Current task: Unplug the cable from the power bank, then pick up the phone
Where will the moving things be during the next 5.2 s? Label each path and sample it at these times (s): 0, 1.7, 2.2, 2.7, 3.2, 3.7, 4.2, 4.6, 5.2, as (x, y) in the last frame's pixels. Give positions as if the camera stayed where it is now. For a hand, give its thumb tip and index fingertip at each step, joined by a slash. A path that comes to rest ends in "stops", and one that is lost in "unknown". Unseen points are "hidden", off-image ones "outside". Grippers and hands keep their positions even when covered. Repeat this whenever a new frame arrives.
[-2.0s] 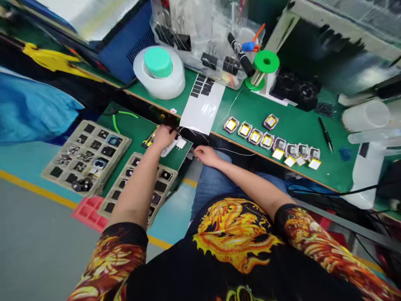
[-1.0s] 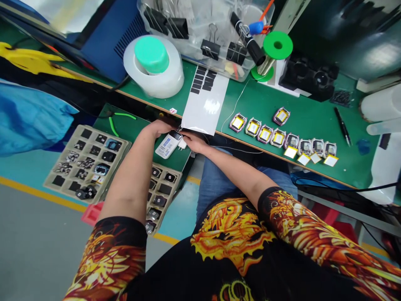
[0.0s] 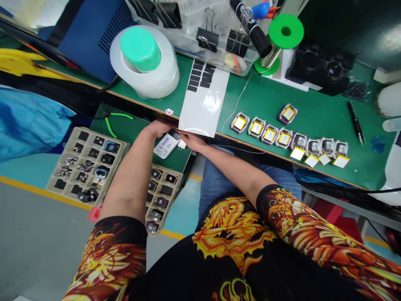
white charger plug: (182, 144) (182, 144) (182, 144) (182, 144) (187, 143) (211, 158) (225, 172) (229, 173) (247, 179)
white USB cable: (231, 148) hidden hidden (241, 152) (243, 155) (222, 167) (255, 153) stops
left hand: (184, 127)/(181, 125) (178, 146)/(167, 135) (178, 146)/(166, 135) (174, 150)/(166, 136) (190, 146)/(184, 140) (214, 162)/(212, 153) (227, 178)/(227, 168) (231, 180)/(233, 170) (240, 183)/(252, 177)

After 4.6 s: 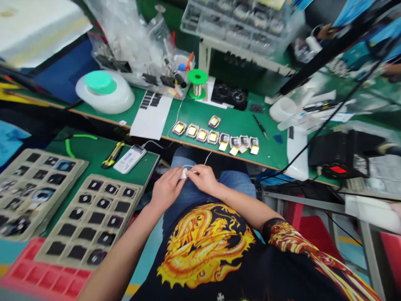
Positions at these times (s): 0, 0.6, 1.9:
white charger plug: (184, 173) (201, 177) hidden
white USB cable: (207, 157) (209, 159) (160, 145)
left hand: (185, 178)/(187, 170) (195, 182)/(206, 175) (211, 189)/(213, 186)
right hand: (187, 172)/(189, 177) (199, 182)/(202, 186) (195, 146)/(198, 150)

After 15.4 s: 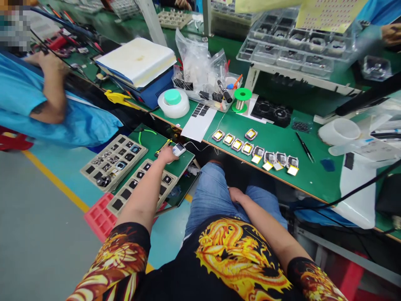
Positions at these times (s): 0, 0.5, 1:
white power bank with dark screen: (176, 151) (192, 164) (199, 179)
white USB cable: (192, 145) (213, 156) (233, 166)
left hand: (178, 158)/(174, 152) (186, 172)/(189, 162) (191, 185)/(201, 175)
right hand: (229, 200)/(227, 196) (215, 175)/(215, 166) (209, 184)/(212, 184)

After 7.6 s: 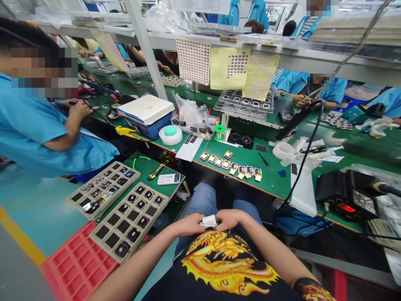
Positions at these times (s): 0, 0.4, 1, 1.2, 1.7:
white charger plug: (209, 221) (202, 200) (161, 130) (149, 112) (153, 93)
white USB cable: (210, 226) (199, 206) (168, 139) (161, 121) (156, 102)
clear plastic bag: (191, 113) (191, 113) (191, 113) (191, 113) (183, 108)
left hand: (205, 230)/(205, 228) (209, 212)/(210, 204) (183, 139)/(179, 133) (173, 122)/(168, 119) (162, 107)/(158, 100)
right hand: (219, 232)/(218, 231) (205, 210)/(207, 206) (166, 141)/(165, 127) (168, 111)/(172, 104) (183, 109)/(185, 109)

